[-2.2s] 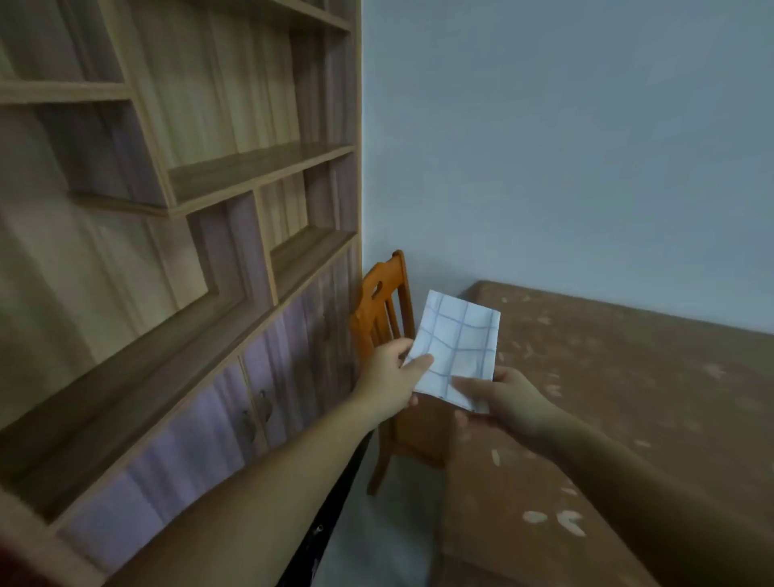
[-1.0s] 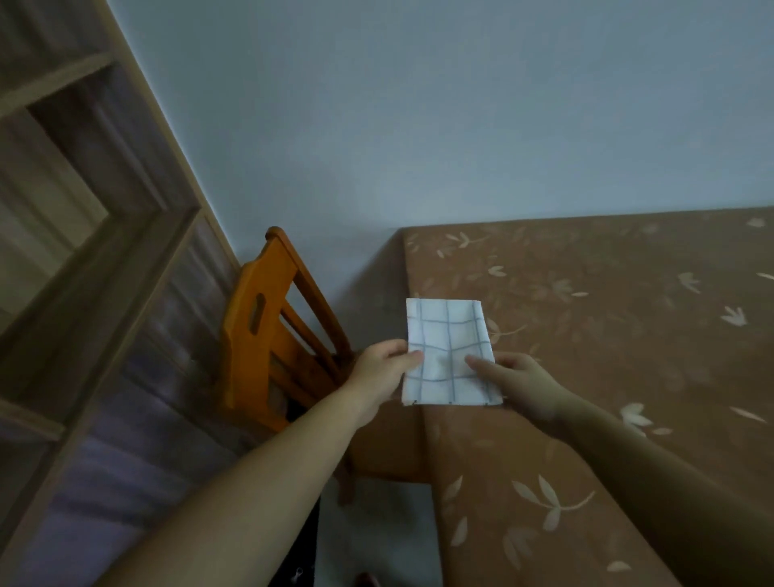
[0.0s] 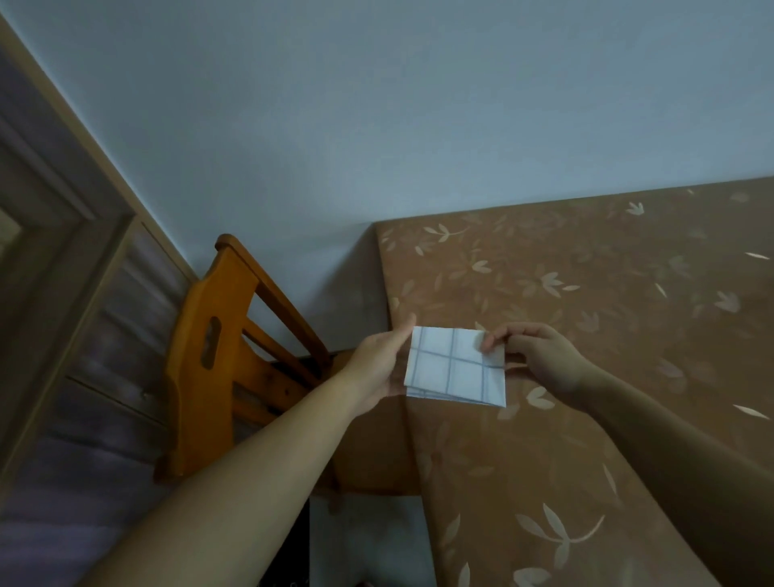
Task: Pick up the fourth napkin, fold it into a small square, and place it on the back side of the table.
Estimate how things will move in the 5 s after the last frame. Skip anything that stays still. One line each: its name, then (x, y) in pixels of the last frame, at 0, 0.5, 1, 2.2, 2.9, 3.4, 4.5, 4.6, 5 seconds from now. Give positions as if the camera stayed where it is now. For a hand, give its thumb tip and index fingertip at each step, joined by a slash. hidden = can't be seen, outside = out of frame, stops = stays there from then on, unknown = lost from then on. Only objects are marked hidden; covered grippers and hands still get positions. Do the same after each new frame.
white checked napkin: (456, 364) (472, 372) (447, 364) (430, 341) (434, 334) stops
left hand: (419, 322)/(433, 338) (455, 354)/(449, 348) (435, 374)/(428, 363) (415, 355)/(398, 325) (410, 336)/(392, 316) (440, 348)/(436, 315) (557, 379)/(558, 356) (596, 415)/(594, 391) outside
right hand: (506, 346)/(486, 356) (491, 339)/(484, 345) (468, 368)/(470, 374) (464, 346)/(464, 345) (470, 330)/(475, 325) (461, 351)/(458, 340) (657, 430)/(663, 399) (715, 485)/(719, 451) outside

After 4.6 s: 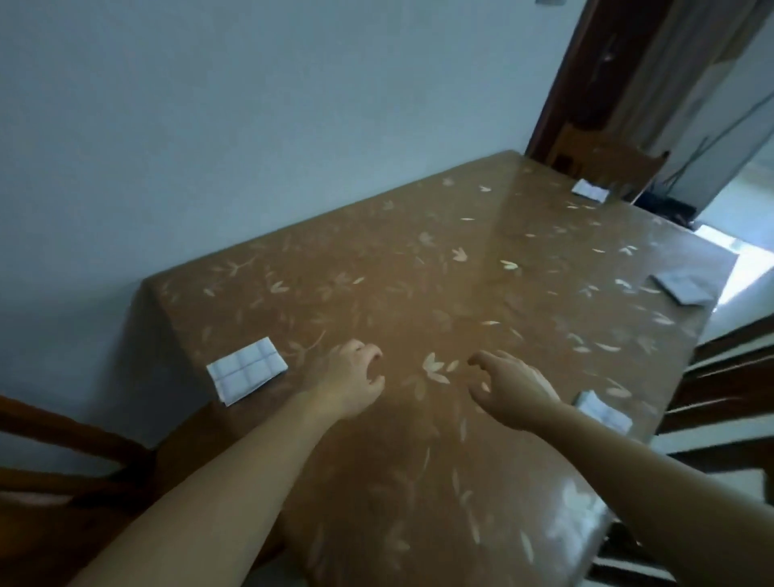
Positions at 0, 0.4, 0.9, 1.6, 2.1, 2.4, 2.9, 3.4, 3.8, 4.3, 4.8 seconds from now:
white checked napkin: (603, 414) (603, 414) (603, 414) (603, 414) (603, 414) (602, 428) (610, 452) (610, 455) (605, 453) (617, 452) (633, 443)
left hand: (387, 372)/(383, 354) (621, 510)/(593, 474) (632, 453)/(615, 439) (613, 459)/(596, 460) (622, 467)/(586, 463) (623, 466)/(592, 460) (637, 493)/(619, 482) (617, 499)/(622, 492) (612, 495)/(612, 488) (630, 486)/(622, 480) (756, 414)/(711, 409)
right hand: (468, 381)/(466, 357) (722, 517)/(701, 475) (713, 443)/(697, 418) (638, 403)/(621, 393) (640, 435)/(625, 427) (635, 433)/(612, 415) (633, 442)/(617, 435) (637, 448)/(625, 443) (637, 446)/(621, 439) (646, 448)/(626, 433) outside/(749, 370)

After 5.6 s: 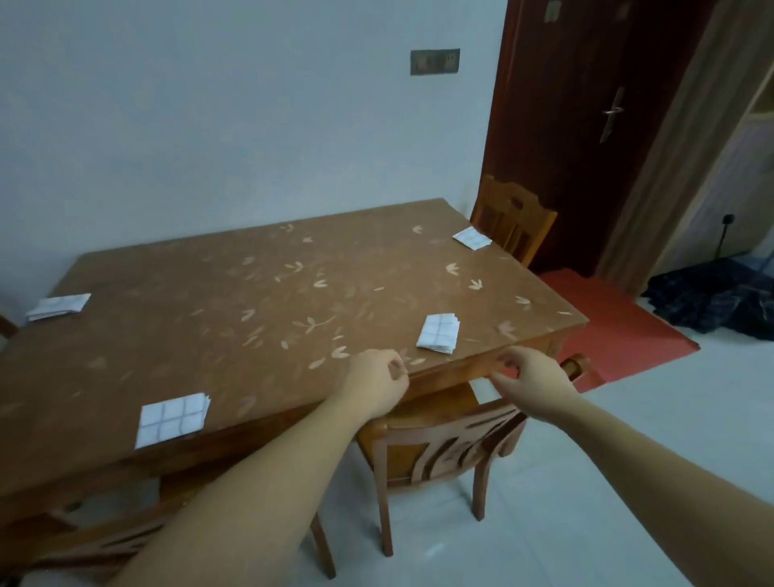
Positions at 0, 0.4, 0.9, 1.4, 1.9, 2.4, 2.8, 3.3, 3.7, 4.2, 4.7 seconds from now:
white checked napkin: (439, 333) (439, 333) (439, 330) (434, 330) (430, 345) stops
left hand: (408, 367)/(408, 366) (431, 350)/(431, 351) (437, 342)/(437, 347) (436, 339)/(416, 336) (416, 354)/(412, 350) (417, 362)/(413, 356) (423, 361)/(419, 355) (416, 358)/(414, 359) (421, 357)/(413, 357) (422, 354)/(407, 336) (420, 356)/(411, 335)
right hand: (489, 370)/(492, 359) (474, 337)/(477, 328) (455, 323)/(458, 319) (454, 317)/(453, 323) (450, 346)/(451, 348) (457, 349)/(458, 351) (450, 357)/(445, 347) (456, 350)/(451, 347) (451, 349)/(449, 346) (449, 344)/(443, 328) (459, 351)/(454, 338)

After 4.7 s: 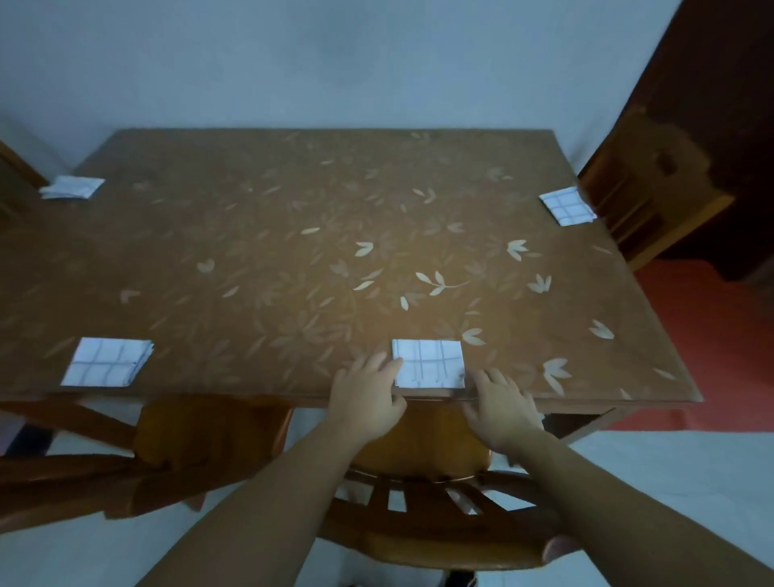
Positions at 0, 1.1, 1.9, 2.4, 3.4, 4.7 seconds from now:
white checked napkin: (568, 206) (568, 206) (568, 206) (568, 206) (565, 204) (551, 208)
left hand: (397, 390)/(400, 351) outside outside/(751, 189) (712, 163)/(688, 160) (606, 182)/(586, 190) (587, 199)/(574, 200)
right hand: (460, 396)/(464, 369) outside outside outside/(747, 119) (594, 163)/(576, 168) (571, 183)/(577, 179)

